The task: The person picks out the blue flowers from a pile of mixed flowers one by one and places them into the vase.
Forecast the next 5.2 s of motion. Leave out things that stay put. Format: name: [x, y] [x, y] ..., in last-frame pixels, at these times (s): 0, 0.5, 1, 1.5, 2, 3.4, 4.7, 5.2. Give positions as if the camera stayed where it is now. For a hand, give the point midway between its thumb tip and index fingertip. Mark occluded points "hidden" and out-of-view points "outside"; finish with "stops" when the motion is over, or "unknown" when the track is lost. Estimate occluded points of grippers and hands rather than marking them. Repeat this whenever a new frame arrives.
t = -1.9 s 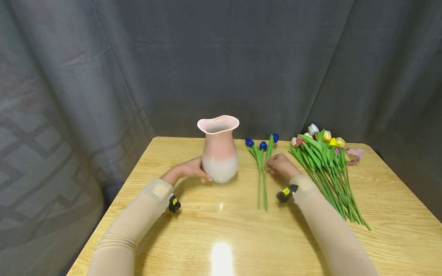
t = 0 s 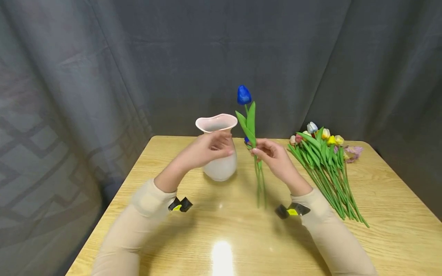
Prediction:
blue tulip: [253, 140] [247, 142] [246, 145] [245, 146] [246, 146] [196, 107] [228, 123] [228, 123]
left hand: [236, 148] [248, 135] [249, 135] [249, 137] [250, 138] [192, 93] [200, 133] [210, 170]
right hand: [255, 148] [252, 152] [250, 153] [269, 145] [275, 172] [271, 174] stops

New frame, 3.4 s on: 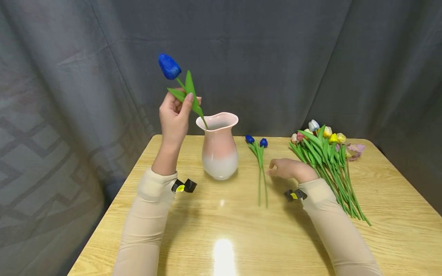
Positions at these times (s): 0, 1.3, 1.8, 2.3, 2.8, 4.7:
blue tulip: [196, 106] [228, 122] stops
blue tulip: [261, 160] [261, 160] [261, 160] [261, 160] [259, 160] [264, 144]
left hand: [192, 91] [201, 132] [211, 169] [214, 169] [214, 169] [205, 183]
right hand: [272, 172] [272, 172] [271, 172] [270, 167] [262, 159] [266, 145]

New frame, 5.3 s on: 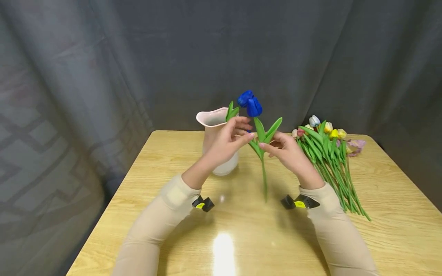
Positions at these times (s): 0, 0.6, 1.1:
blue tulip: [262, 142] [258, 146] [252, 146]
left hand: [256, 129] [264, 135] [256, 130]
right hand: [264, 142] [260, 143] [275, 139]

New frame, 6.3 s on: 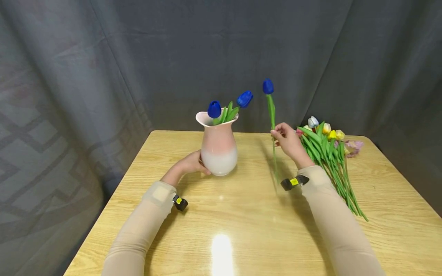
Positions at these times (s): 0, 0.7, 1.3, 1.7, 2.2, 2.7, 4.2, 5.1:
blue tulip: [273, 125] [262, 142] [255, 146] [253, 147] [248, 150] [245, 148] [120, 96] [202, 116]
left hand: [213, 164] [213, 164] [217, 169] [248, 139] [249, 141] [247, 141] [92, 89] [199, 104]
right hand: [277, 132] [266, 147] [259, 153] [256, 153] [252, 156] [269, 142] [271, 161] [270, 163]

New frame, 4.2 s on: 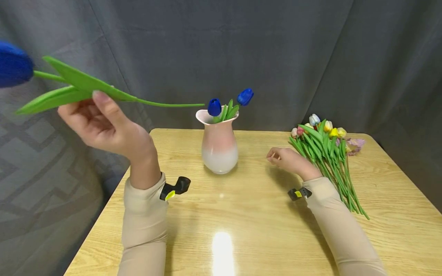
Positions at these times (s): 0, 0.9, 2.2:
blue tulip: [117, 94] [202, 114] [209, 121]
left hand: [88, 87] [199, 102] [203, 148]

